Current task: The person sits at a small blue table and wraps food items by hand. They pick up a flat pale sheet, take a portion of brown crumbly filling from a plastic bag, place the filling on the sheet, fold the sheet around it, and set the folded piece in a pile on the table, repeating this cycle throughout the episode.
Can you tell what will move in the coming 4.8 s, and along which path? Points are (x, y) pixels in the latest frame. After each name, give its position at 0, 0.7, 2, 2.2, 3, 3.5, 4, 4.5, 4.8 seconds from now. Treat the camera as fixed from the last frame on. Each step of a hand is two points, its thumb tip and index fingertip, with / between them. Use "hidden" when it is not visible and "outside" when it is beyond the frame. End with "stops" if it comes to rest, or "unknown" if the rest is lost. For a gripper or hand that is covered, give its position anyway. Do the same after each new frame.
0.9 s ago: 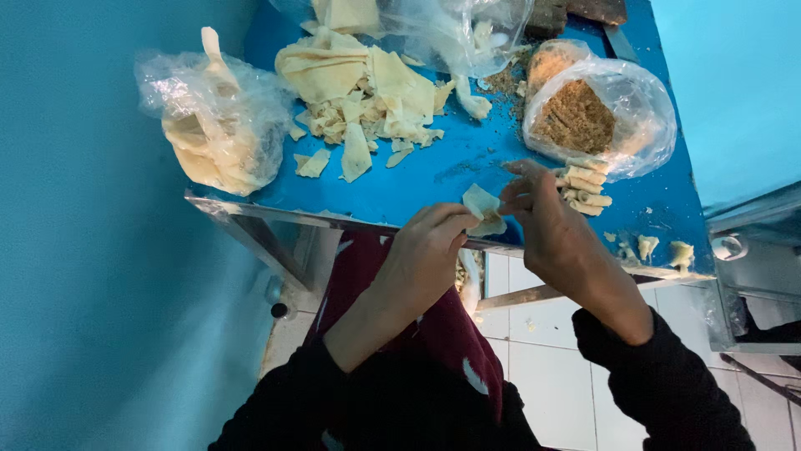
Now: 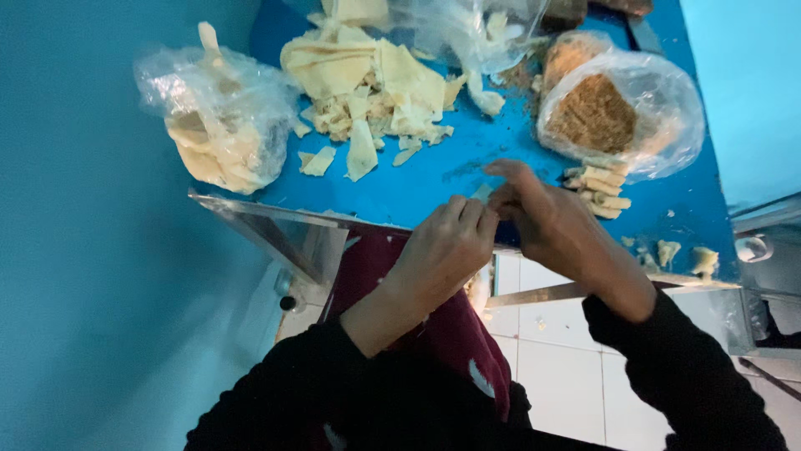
pale wrapper folded into a small roll: (486, 199) hidden (592, 186) (592, 191) hidden hidden hidden hidden hidden
flat pale triangular wrapper sheet: hidden hidden hidden hidden (473, 145) (488, 222) stops
left hand: (477, 232)/(478, 224) (468, 218)/(473, 207) (400, 53)/(395, 37) (387, 46)/(392, 45) (471, 140)/(474, 120) (437, 210)/(460, 187) (459, 254)/(470, 233) (464, 256)/(474, 237) (453, 256)/(468, 241)
right hand: (510, 217)/(496, 167) (505, 209)/(501, 164) (599, 194)/(623, 152) (607, 205)/(620, 161) (531, 200)/(577, 121) (547, 222)/(564, 175) (719, 319)/(680, 275) (715, 319)/(689, 280) (563, 270)/(547, 231)

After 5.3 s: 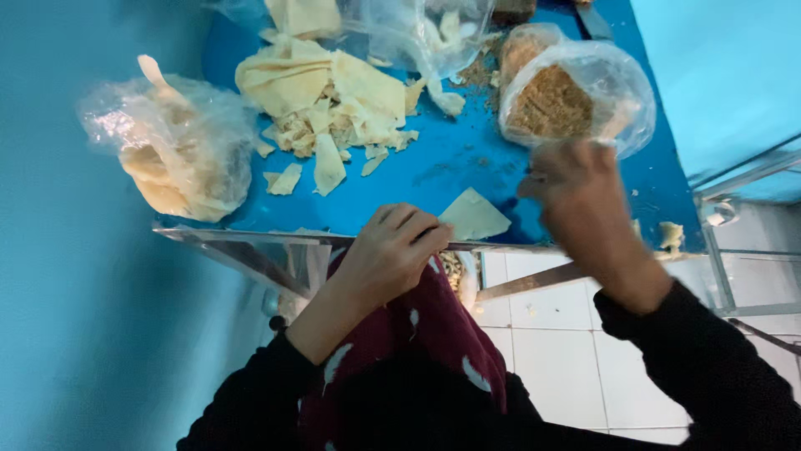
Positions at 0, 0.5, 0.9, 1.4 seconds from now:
left hand: (432, 247)/(449, 233) (455, 228)/(453, 226) (447, 230)/(442, 221) (439, 226)/(438, 221)
right hand: (552, 197)/(526, 193) (586, 104)/(585, 70) (570, 129)/(571, 70) (468, 215)/(469, 175)

